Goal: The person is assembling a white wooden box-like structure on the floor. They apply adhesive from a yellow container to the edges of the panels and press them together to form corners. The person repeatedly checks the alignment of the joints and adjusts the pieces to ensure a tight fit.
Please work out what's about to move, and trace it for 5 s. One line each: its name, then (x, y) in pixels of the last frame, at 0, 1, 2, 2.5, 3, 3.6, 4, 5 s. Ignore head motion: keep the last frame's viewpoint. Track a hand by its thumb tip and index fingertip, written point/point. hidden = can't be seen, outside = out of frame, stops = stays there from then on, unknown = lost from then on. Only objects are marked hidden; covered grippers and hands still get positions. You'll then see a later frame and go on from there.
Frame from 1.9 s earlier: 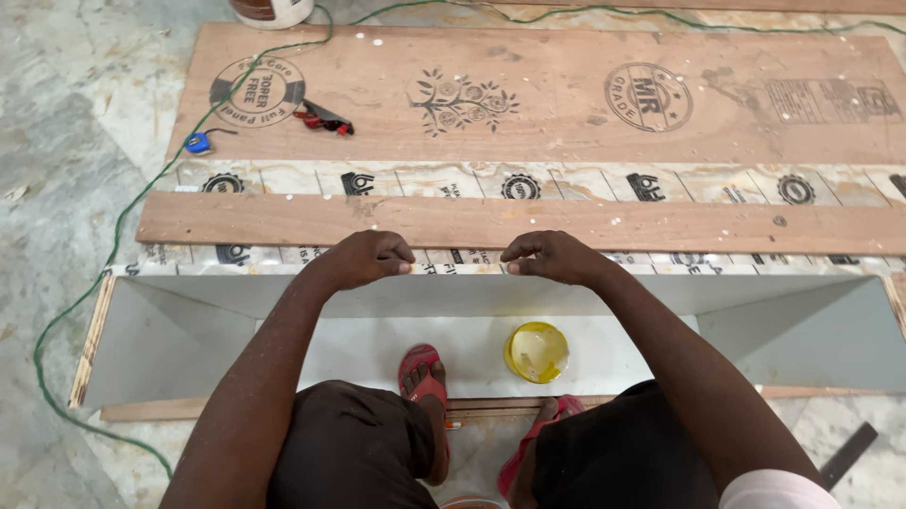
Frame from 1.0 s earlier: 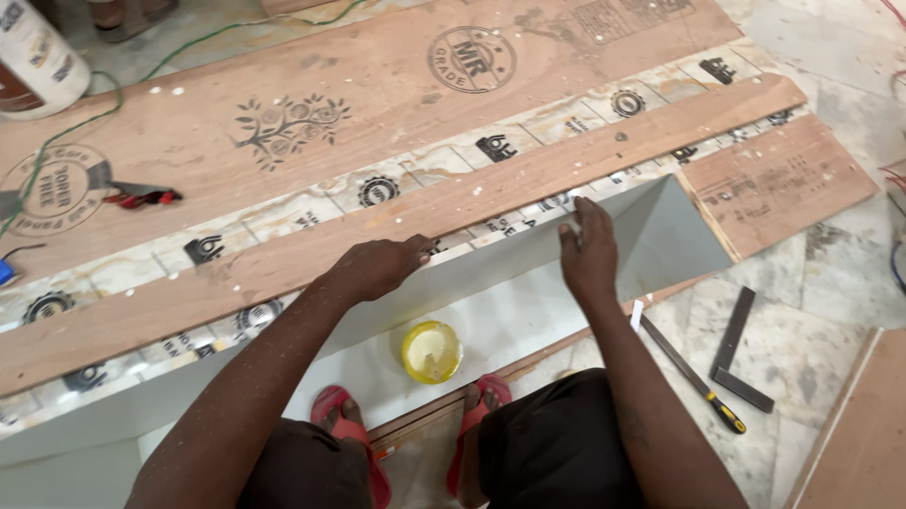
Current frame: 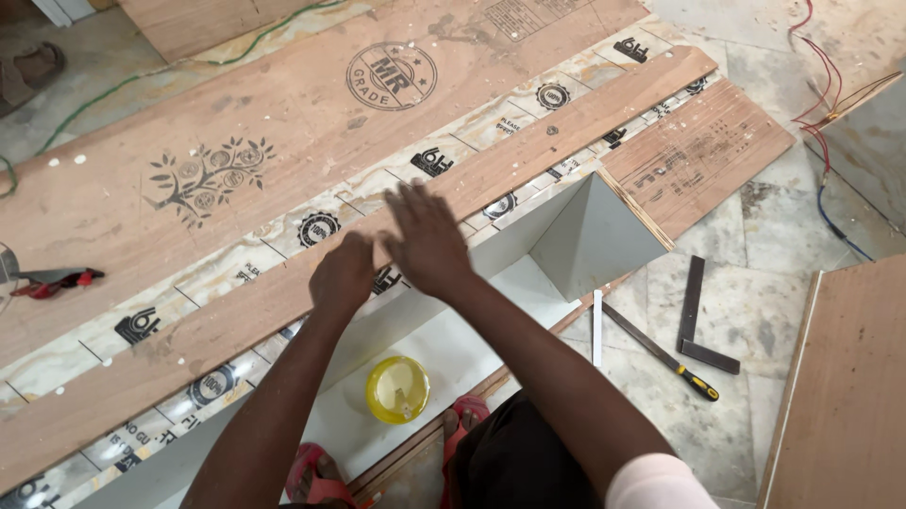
thin marble-patterned laminate edge strip: (354, 300) (359, 308) (238, 369) (215, 392) (234, 375) (224, 387) (196, 388) (157, 392)
left hand: (375, 236)/(368, 250) (366, 253)/(353, 265) (143, 428)/(128, 421) (133, 438)/(120, 433) (187, 442)/(134, 416) (278, 430)/(259, 393) (42, 501)/outside outside
right hand: (382, 236)/(390, 193) (545, 208)/(563, 167) (291, 340)/(303, 331) (220, 393)/(230, 381) (277, 339)/(292, 329) (39, 439)/(57, 422) (178, 407)/(177, 396) outside

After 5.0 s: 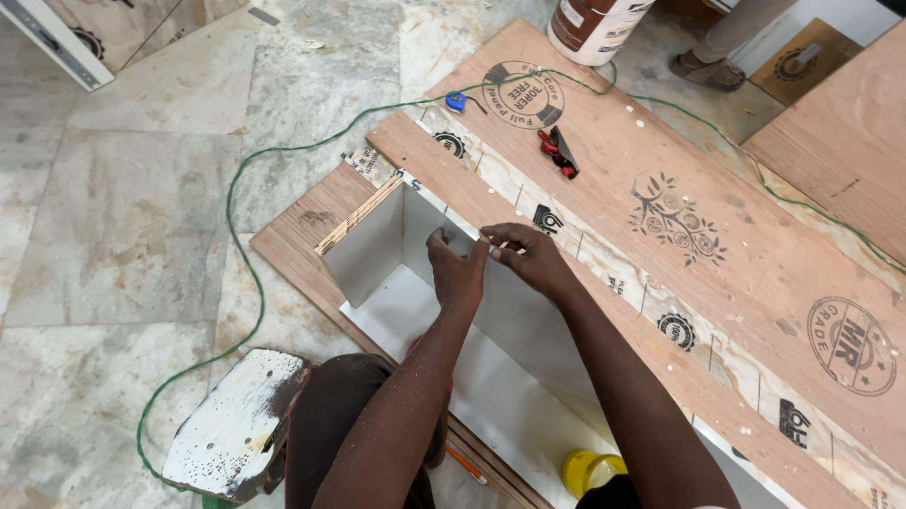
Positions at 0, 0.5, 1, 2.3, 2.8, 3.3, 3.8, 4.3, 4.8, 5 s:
thin marble-patterned laminate edge strip: (595, 332) (599, 332) (602, 328) (598, 326) (600, 325) (592, 326) (584, 318) (586, 323) (585, 313) (587, 312)
left hand: (486, 238)/(439, 232) (468, 219)/(449, 198) (489, 253)/(476, 221) (413, 191)/(411, 169) (422, 159)/(410, 161) (423, 171)/(420, 169) (423, 163)/(425, 164) (422, 160)/(415, 166) (432, 170)/(409, 162) (430, 170)/(408, 162)
right hand: (493, 255)/(487, 234) (503, 234)/(498, 231) (508, 236)/(505, 236) (507, 237)/(508, 238) (509, 238)/(507, 234) (483, 251)/(483, 216) (437, 204)/(433, 170) (468, 229)/(462, 201) (454, 229)/(455, 193) (481, 249)/(477, 211)

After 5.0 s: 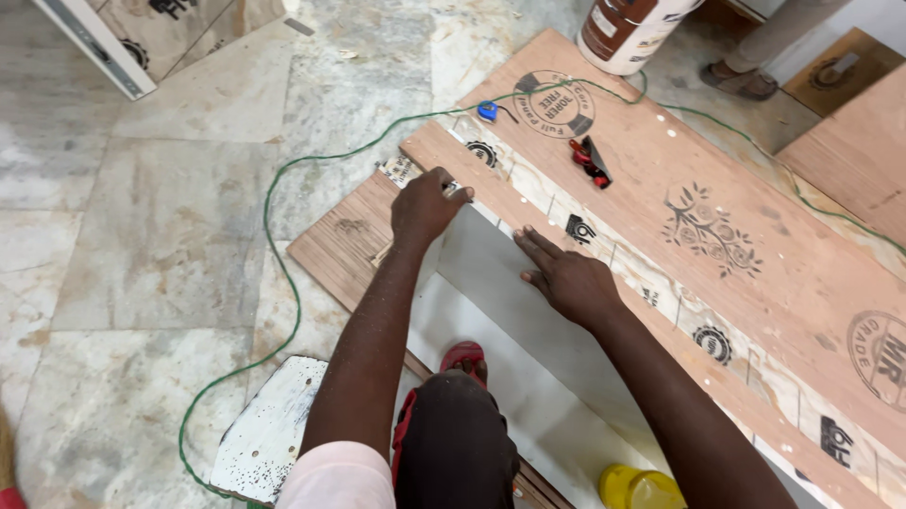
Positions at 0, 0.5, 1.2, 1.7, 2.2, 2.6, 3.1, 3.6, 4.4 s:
thin marble-patterned laminate edge strip: (637, 344) (656, 352) (653, 350) (686, 398) (703, 425) (742, 449) (723, 433) (703, 412) (663, 386)
left hand: (471, 193)/(447, 185) (472, 203)/(443, 171) (476, 203)/(445, 171) (549, 256)/(536, 217) (632, 363)/(612, 353) (656, 391)/(632, 375) (710, 434)/(677, 415) (637, 340)/(617, 325) (611, 221)/(596, 247)
right hand: (524, 276)/(519, 236) (587, 292)/(585, 287) (500, 229)/(514, 220) (632, 345)/(638, 320) (719, 373)/(702, 367) (776, 377)/(742, 361) (766, 372)/(738, 358) (753, 367)/(734, 367) (646, 221)/(643, 231)

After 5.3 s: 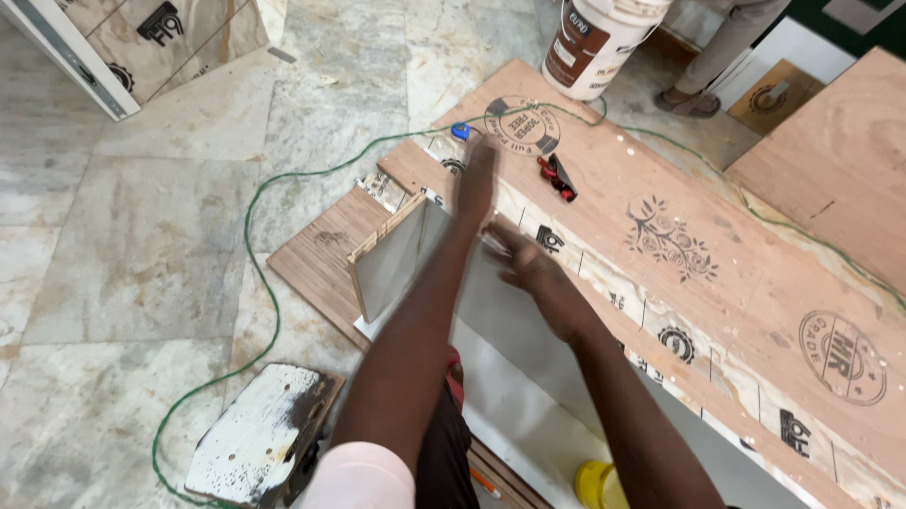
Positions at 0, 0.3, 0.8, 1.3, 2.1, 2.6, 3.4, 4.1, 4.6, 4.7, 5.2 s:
thin marble-patterned laminate edge strip: (602, 339) (604, 329) (610, 341) (622, 342) (647, 365) (674, 384) (688, 400) (697, 408) (683, 406) stops
left hand: (495, 156)/(491, 128) (419, 182)/(399, 196) (399, 178)/(396, 185) (405, 176)/(398, 182) (602, 352)/(601, 325) (681, 411)/(687, 383) (689, 414)/(703, 399) (725, 406)/(704, 384) (735, 465)/(743, 443) (735, 463)/(742, 443) (763, 454)/(736, 435)
right hand: (540, 249)/(513, 226) (539, 290)/(548, 281) (550, 284)/(550, 288) (571, 287)/(567, 282) (618, 350)/(641, 354) (714, 420)/(728, 415) (745, 462)/(753, 445) (792, 495)/(828, 508) (791, 498)/(813, 504) (802, 506)/(817, 504) outside

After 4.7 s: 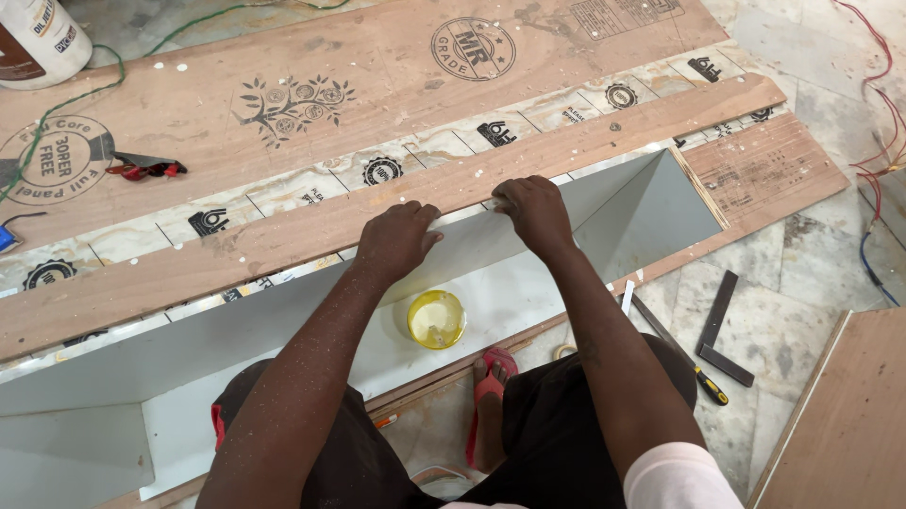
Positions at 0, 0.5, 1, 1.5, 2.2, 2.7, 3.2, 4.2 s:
thin marble-patterned laminate edge strip: (399, 232) (398, 236) (405, 234) (404, 234) (410, 239) (414, 236) (419, 228) (411, 231)
left hand: (439, 238)/(432, 219) (445, 211)/(427, 216) (486, 212)/(488, 194) (484, 214)/(484, 199) (485, 220)/(483, 195) (488, 208)/(483, 196) stops
right hand: (498, 206)/(500, 195) (592, 183)/(588, 194) (500, 198)/(503, 195) (497, 202)/(501, 198) (484, 202)/(498, 187) (525, 176)/(544, 140) (567, 190)/(596, 151) (575, 198)/(598, 164)

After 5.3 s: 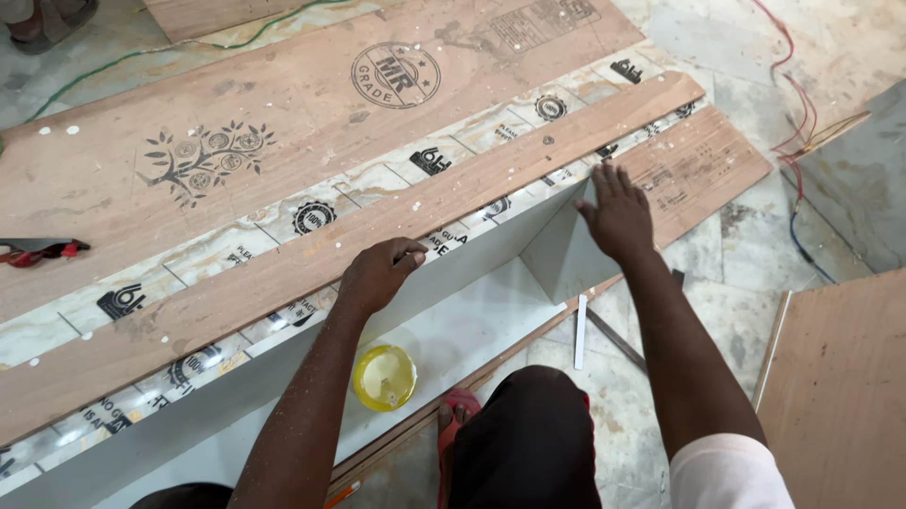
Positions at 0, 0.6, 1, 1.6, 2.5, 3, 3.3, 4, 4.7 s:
thin marble-patterned laminate edge strip: (344, 294) (343, 299) (344, 299) (327, 300) (289, 311) (251, 331) (236, 333) (235, 338) (229, 342)
left hand: (421, 257)/(419, 252) (419, 258)/(417, 255) (417, 253)/(414, 252) (369, 265)/(364, 266) (177, 322)/(179, 325) (159, 362)/(133, 370) (214, 377)/(188, 354) (198, 361)/(183, 347) (254, 332)/(243, 330)
right hand: (575, 200)/(598, 164) (577, 202)/(601, 160) (593, 230)/(634, 202) (478, 276)/(462, 240) (230, 373)/(223, 346) (295, 310)/(297, 290) (280, 328)/(273, 310) (256, 292)/(261, 288) (285, 312)/(293, 305)

